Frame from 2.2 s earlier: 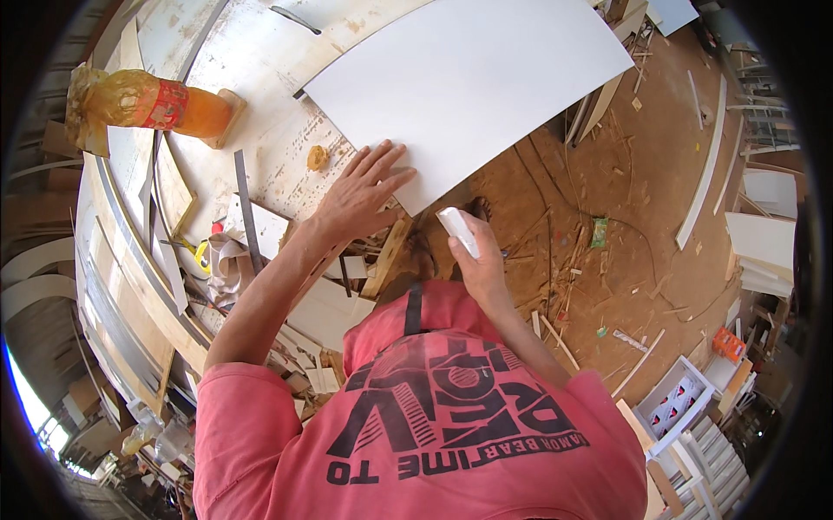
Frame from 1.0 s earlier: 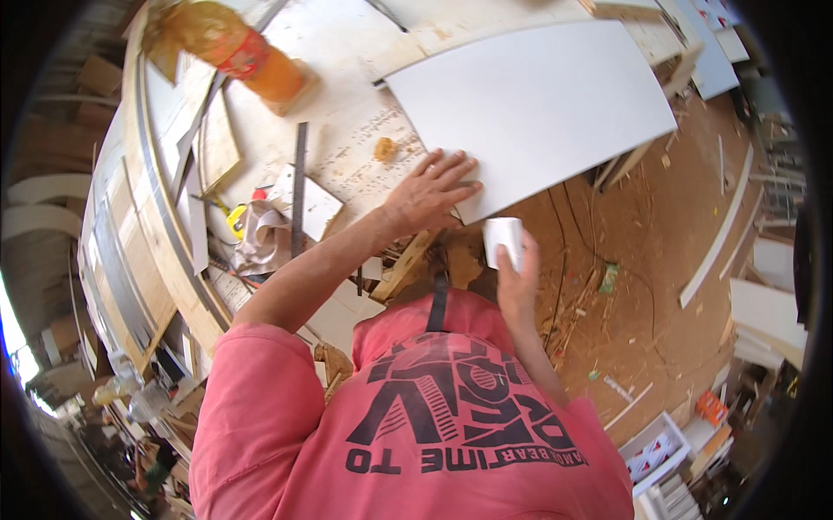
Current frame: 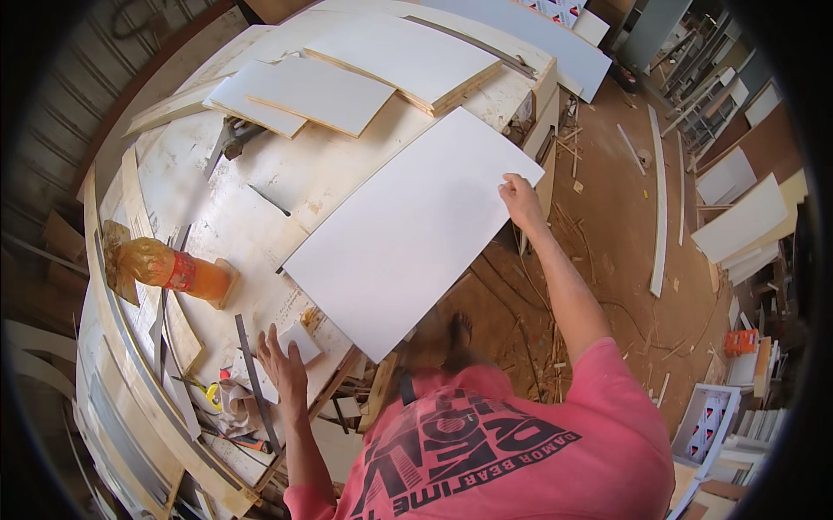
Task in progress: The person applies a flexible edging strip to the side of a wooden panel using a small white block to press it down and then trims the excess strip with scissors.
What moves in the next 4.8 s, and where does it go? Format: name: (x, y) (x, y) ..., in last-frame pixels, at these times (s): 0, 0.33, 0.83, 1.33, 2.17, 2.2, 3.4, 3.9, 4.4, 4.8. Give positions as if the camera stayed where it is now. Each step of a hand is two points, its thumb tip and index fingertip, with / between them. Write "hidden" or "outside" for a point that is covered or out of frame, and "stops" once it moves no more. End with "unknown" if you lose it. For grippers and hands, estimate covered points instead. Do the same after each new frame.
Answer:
large white laminated panel: (410, 227) (417, 226) (461, 225) (491, 212) (396, 196) (395, 196) (392, 210) stops
thin brown edging strip: hidden hidden hidden hidden (161, 348) (161, 348) (163, 436) (239, 491) (239, 500) outside
left hand: (294, 343)/(276, 325) (336, 325)/(317, 319) (348, 294)/(323, 293) (376, 188)/(359, 180) (259, 384)/(243, 378) (260, 388)/(244, 382) (217, 459)/(209, 454) (308, 501)/(297, 500) outside outside
right hand: (502, 186)/(507, 176) (512, 151)/(517, 152) (572, 191)/(567, 199) (599, 275)/(591, 276) (526, 257)/(518, 257) (526, 257)/(518, 257) (544, 293)/(546, 282) (503, 347)/(495, 340) (298, 494)/(289, 485) (274, 499)/(280, 514)

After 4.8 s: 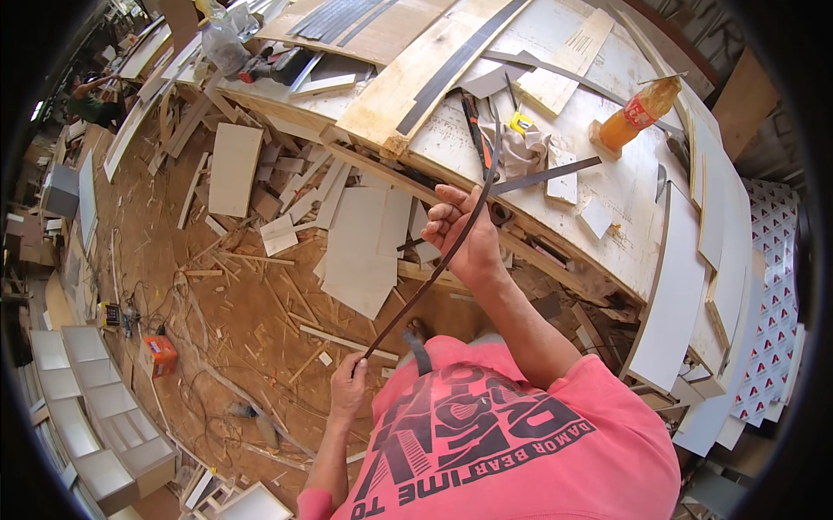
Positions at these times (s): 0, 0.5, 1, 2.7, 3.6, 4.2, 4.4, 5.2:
thin brown edging strip: (458, 240) (442, 228) (427, 236) (131, 297) (147, 296) (139, 261) (147, 247) (159, 190)
left hand: (364, 363)/(366, 359) (367, 398)/(368, 395) (367, 399)/(363, 379) (164, 311)/(166, 311) (178, 307)/(185, 310) (162, 280)/(166, 282) (170, 273)/(173, 276) (173, 225)/(176, 228)
right hand: (480, 188)/(441, 190) (460, 198)/(433, 204) (445, 196)/(421, 203) (329, 240)/(332, 236) (191, 250)/(195, 252) (216, 189)/(223, 189) (227, 127)/(234, 124) (302, 23)/(296, 15)

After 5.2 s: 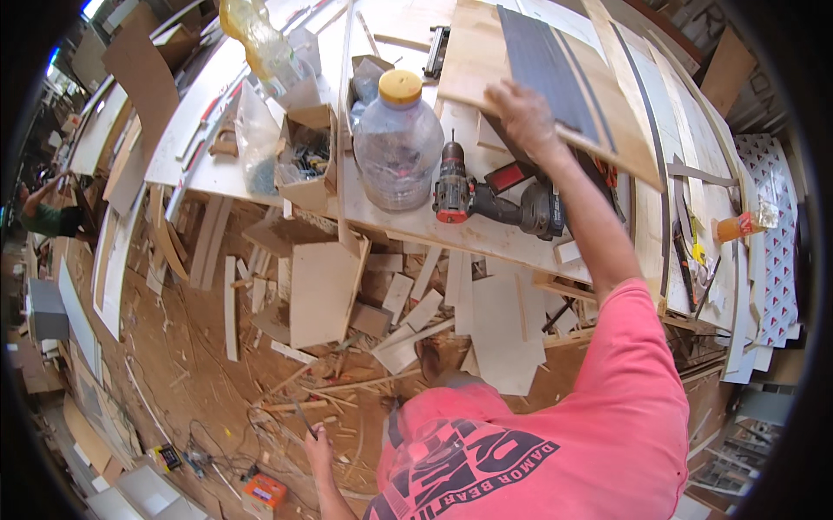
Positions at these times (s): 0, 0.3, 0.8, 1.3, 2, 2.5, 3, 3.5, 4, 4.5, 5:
thin brown edging strip: (305, 419) (319, 429) (299, 410) (308, 387) (304, 393) (312, 374) (424, 391) (526, 498) (652, 464) (693, 457) (724, 405)
orange-handled scissors: (609, 179) (609, 179) hidden hidden hidden (621, 210) (520, 424) outside (647, 480) (677, 487) (707, 436)
plywood board with dark strips on it: (549, 81) (629, 86) (541, 93) (550, 83) stops
left hand: (320, 429)/(321, 426) (333, 434)/(335, 431) (310, 413)/(312, 411) (315, 392)/(316, 391) (316, 397)/(316, 394) (325, 389)/(326, 387) (431, 413)/(436, 392) (525, 511)/(518, 504) (640, 480)/(634, 475) (687, 464)/(683, 458) (719, 409)/(726, 402)
right hand: (504, 106)/(489, 87) (534, 40)/(513, 24) (485, 122)/(474, 97) (608, 207)/(616, 204) (609, 205)/(615, 201) (626, 225)/(626, 224) (552, 421)/(549, 412) (577, 499)/(587, 479) (624, 492)/(645, 481) (664, 497)/(674, 482) (704, 442)/(703, 432)

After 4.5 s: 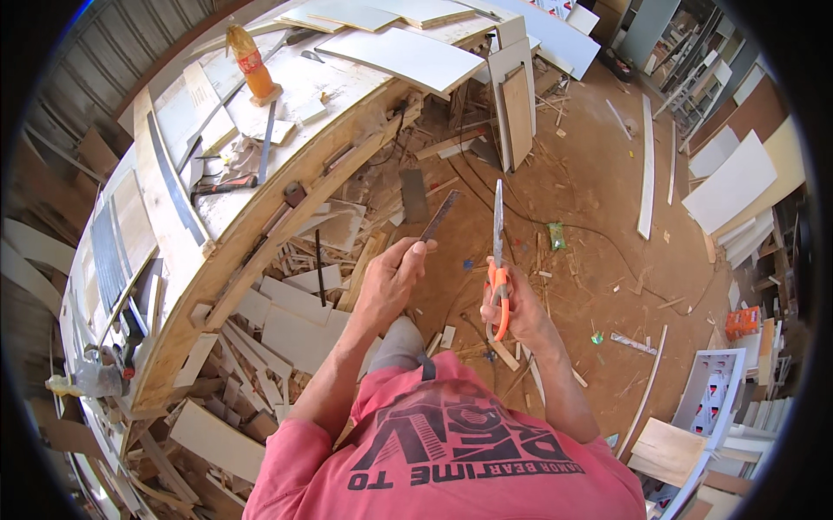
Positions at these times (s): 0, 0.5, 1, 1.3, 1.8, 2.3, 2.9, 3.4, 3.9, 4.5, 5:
thin brown edging strip: (436, 221) (391, 131) (315, 74) (344, 66) (375, 51) (403, 39) (410, 38) (400, 47) (345, 50) (408, 61) (475, 92)
orange-handled scissors: (498, 266) (457, 166) (404, 101) (408, 86) (429, 70) (433, 54) (443, 55) (433, 58) (356, 86) (342, 84) (342, 84)
left hand: (422, 249)/(429, 244) (384, 148)/(389, 125) (314, 83)/(307, 70) (337, 71)/(338, 66) (392, 54)/(393, 49) (403, 43)/(400, 41) (411, 42)/(406, 42) (399, 49)/(397, 50) (317, 50)/(318, 43) (400, 42)/(394, 40) (465, 93)/(463, 95)
right hand: (486, 309)/(490, 266) (447, 179)/(452, 170) (395, 110)/(403, 103) (400, 94)/(397, 88) (435, 77)/(417, 62) (444, 60)/(424, 53) (449, 58)/(434, 56) (437, 59)/(430, 63) (355, 90)/(360, 81) (441, 78)/(430, 87) (494, 91)/(486, 89)

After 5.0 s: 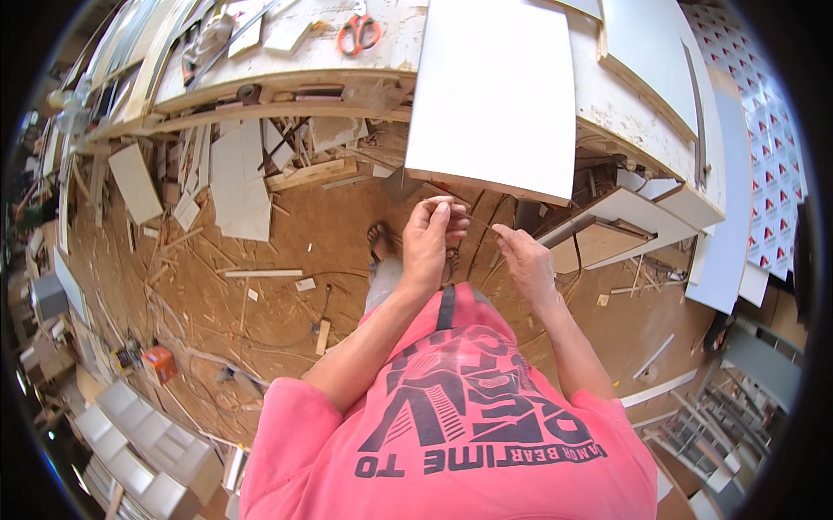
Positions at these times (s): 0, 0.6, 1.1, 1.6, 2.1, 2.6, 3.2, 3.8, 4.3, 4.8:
thin brown edging strip: (471, 216) (457, 195) (453, 189) (454, 188) (456, 188) (451, 185) (450, 182) (450, 182) (452, 191) (453, 200)
left hand: (442, 204)/(450, 200) (424, 179)/(435, 185) (420, 176)/(431, 177) (409, 179)/(423, 174) (409, 177)/(418, 172) (408, 176)/(406, 169) (408, 177)/(405, 169) (408, 177)/(403, 176) (411, 180)/(409, 178) (420, 192)/(414, 166)
right hand: (502, 244)/(499, 229) (487, 216)/(483, 205) (485, 210)/(481, 199) (484, 210)/(482, 201) (487, 206)/(484, 196) (486, 208)/(482, 197) (487, 201)/(486, 192) (485, 203)/(484, 194) (486, 217)/(482, 209) (485, 219)/(486, 212)

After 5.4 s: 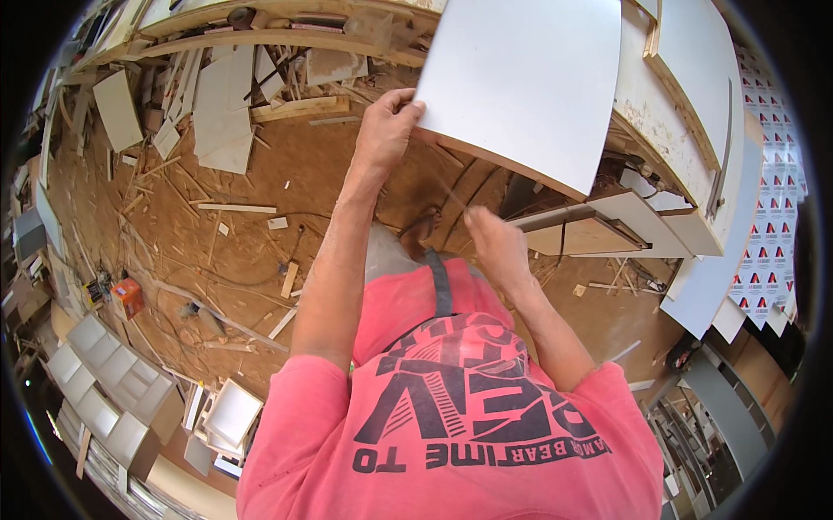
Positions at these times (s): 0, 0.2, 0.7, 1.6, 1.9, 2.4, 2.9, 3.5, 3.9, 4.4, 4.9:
thin brown edging strip: (450, 192) (482, 220) (531, 169) (522, 186) (453, 149) (437, 142) (435, 139) (428, 132) (428, 130) (432, 131) (441, 137)
left hand: (415, 98)/(415, 91) (392, 82)/(392, 80) (383, 132)/(386, 122) (410, 124)/(411, 116) (396, 135)/(407, 130) (403, 118)/(408, 120) (397, 115)/(407, 120) (388, 122)/(377, 113) (387, 116)/(377, 106) (399, 118)/(381, 102) (421, 125)/(426, 130)
right hand: (469, 230)/(472, 228) (501, 265)/(500, 261) (535, 215)/(527, 211) (533, 228)/(526, 222) (479, 185)/(480, 177) (460, 170)/(466, 169) (460, 164)/(465, 164) (464, 160)/(471, 162) (463, 161)/(466, 155) (465, 158)/(471, 161) (465, 162)/(472, 155)

